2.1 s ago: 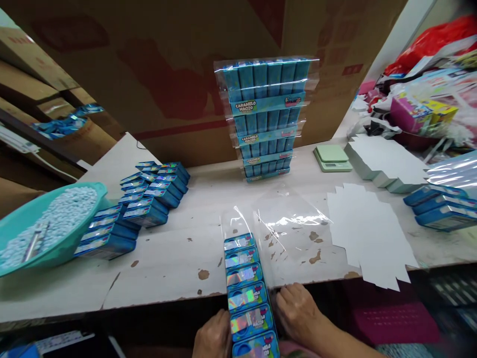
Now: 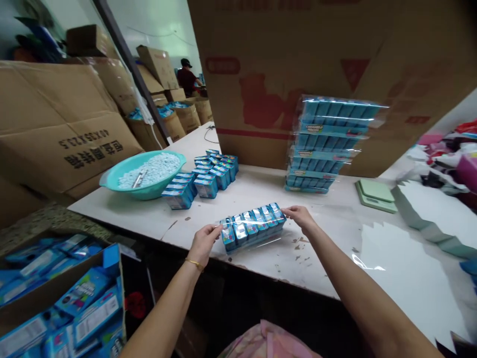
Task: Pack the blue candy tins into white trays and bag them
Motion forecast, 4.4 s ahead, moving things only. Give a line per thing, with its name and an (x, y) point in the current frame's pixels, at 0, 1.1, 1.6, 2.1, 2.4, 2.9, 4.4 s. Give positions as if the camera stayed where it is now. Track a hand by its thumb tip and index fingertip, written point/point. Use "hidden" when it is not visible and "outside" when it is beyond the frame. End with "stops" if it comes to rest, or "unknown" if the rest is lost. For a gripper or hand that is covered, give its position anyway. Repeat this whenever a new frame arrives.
tray of blue candy tins in clear bag: (253, 227) (262, 169) (263, 176) stops
white and teal foldable cardboard tray: (410, 278) (410, 278) (410, 278) (410, 278) (411, 278) (319, 235) (274, 252)
clear plastic bag: (354, 244) (354, 244) (354, 244) (345, 242) (334, 239) stops
right hand: (282, 209)/(283, 213) (289, 172)/(286, 168) (275, 255)/(284, 239) (332, 249)/(332, 236) (391, 317)/(381, 284) (328, 288)/(317, 267) (297, 299)/(286, 287)

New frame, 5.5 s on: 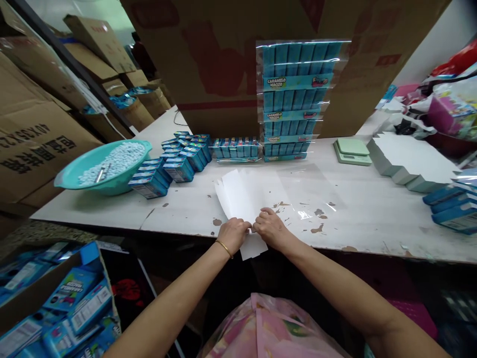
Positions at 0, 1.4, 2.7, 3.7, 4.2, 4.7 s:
white and teal foldable cardboard tray: (241, 204) (247, 200) (241, 195) (249, 206) (255, 213) (257, 245)
left hand: (246, 228)/(247, 231) (245, 223)/(248, 226) (242, 219)/(248, 214) (248, 240)/(247, 239) (247, 217)/(244, 206) (234, 217)/(243, 204)
right hand: (256, 224)/(257, 231) (254, 220)/(253, 226) (262, 217)/(256, 208) (274, 206)/(264, 202) (264, 189)/(265, 178) (273, 213)/(266, 196)

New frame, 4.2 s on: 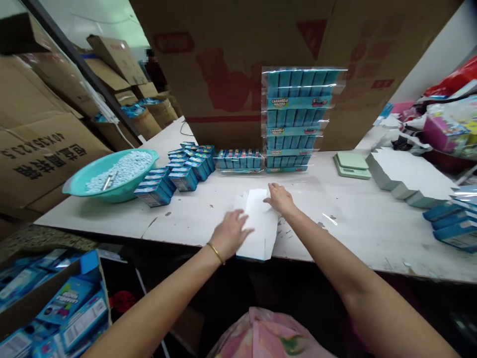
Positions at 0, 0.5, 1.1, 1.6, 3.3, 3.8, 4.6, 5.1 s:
white and teal foldable cardboard tray: (258, 225) (260, 259) (262, 272) (264, 274) (248, 227) (249, 216) (253, 222) (256, 229)
left hand: (251, 229)/(248, 218) (237, 228)/(245, 215) (247, 233)/(251, 236) (251, 229)/(252, 234) (252, 263)/(253, 242) (242, 231)/(245, 219) (244, 240)/(249, 225) (244, 249)/(249, 231)
right hand: (267, 201)/(268, 190) (276, 225)/(269, 208) (271, 224)/(268, 217) (265, 228)/(261, 228) (274, 222)/(272, 219) (272, 210)/(276, 202) (256, 232)/(258, 235) (256, 239)/(257, 240)

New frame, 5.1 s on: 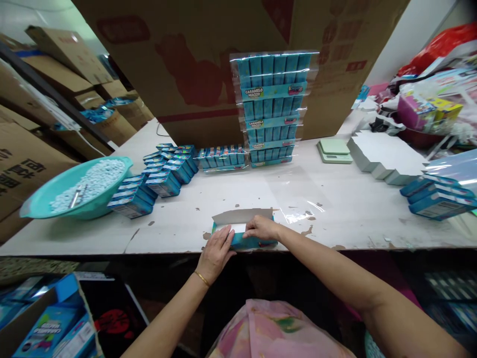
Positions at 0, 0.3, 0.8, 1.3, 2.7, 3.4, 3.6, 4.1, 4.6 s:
white and teal foldable cardboard tray: (243, 228) (246, 231) (239, 220) (242, 220) (240, 232) (228, 222) (205, 218) (193, 205) (193, 205)
clear plastic bag: (294, 198) (294, 198) (294, 198) (294, 198) (294, 198) (308, 197) (332, 200) (328, 196) (328, 196)
left hand: (233, 249)/(235, 231) (234, 251)/(237, 234) (230, 242)/(229, 226) (235, 240)/(234, 225) (223, 227)/(225, 225) (214, 220)/(211, 221) (191, 222)/(189, 224) (194, 156)/(189, 155) (195, 150)/(194, 152)
right hand: (243, 238)/(246, 238) (245, 242)/(246, 241) (245, 234)/(246, 236) (248, 239)/(248, 233) (249, 214)/(247, 213) (284, 206)/(286, 193) (318, 208)/(323, 197) (242, 159)/(248, 156) (237, 154)/(237, 159)

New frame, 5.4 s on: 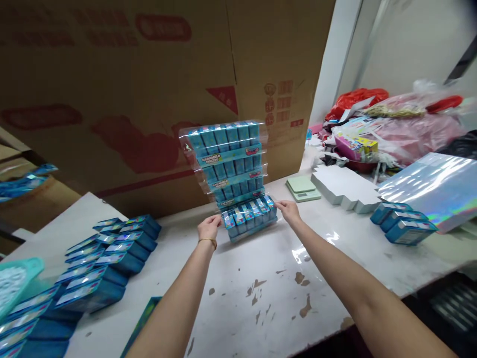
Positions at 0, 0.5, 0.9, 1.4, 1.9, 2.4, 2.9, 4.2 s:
white and teal foldable cardboard tray: (145, 323) outside (195, 342) (231, 334) stops
bunch of four blue candy tins: (34, 326) (34, 326) (34, 326) (34, 326) (19, 356) outside (181, 320) (189, 316)
left hand: (222, 213)/(222, 215) (131, 354)/(126, 345) outside/(174, 337) outside outside outside (205, 354)/(126, 344) outside/(158, 339)
right hand: (275, 203)/(273, 205) (251, 308)/(243, 309) (196, 340)/(197, 316) (116, 312)/(114, 288) outside outside (161, 292)/(157, 278) (158, 327)/(152, 302)

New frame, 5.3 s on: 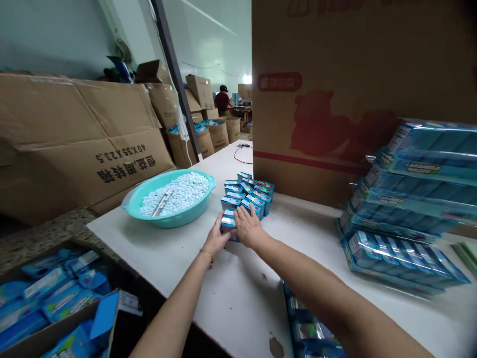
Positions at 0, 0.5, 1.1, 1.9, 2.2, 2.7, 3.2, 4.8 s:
white and teal foldable cardboard tray: (307, 333) (307, 333) (307, 333) (315, 340) (312, 339) outside stops
clear plastic bag: outside outside outside outside outside outside (443, 333) (335, 208)
bunch of four blue candy tins: (309, 323) (309, 323) (309, 323) (333, 333) (316, 310) (356, 351) stops
pair of blue candy tins: (230, 223) (222, 300) outside outside outside outside stops
right hand: (232, 231)/(232, 213) (219, 342)/(214, 280) outside outside outside outside outside (420, 273)/(398, 254)

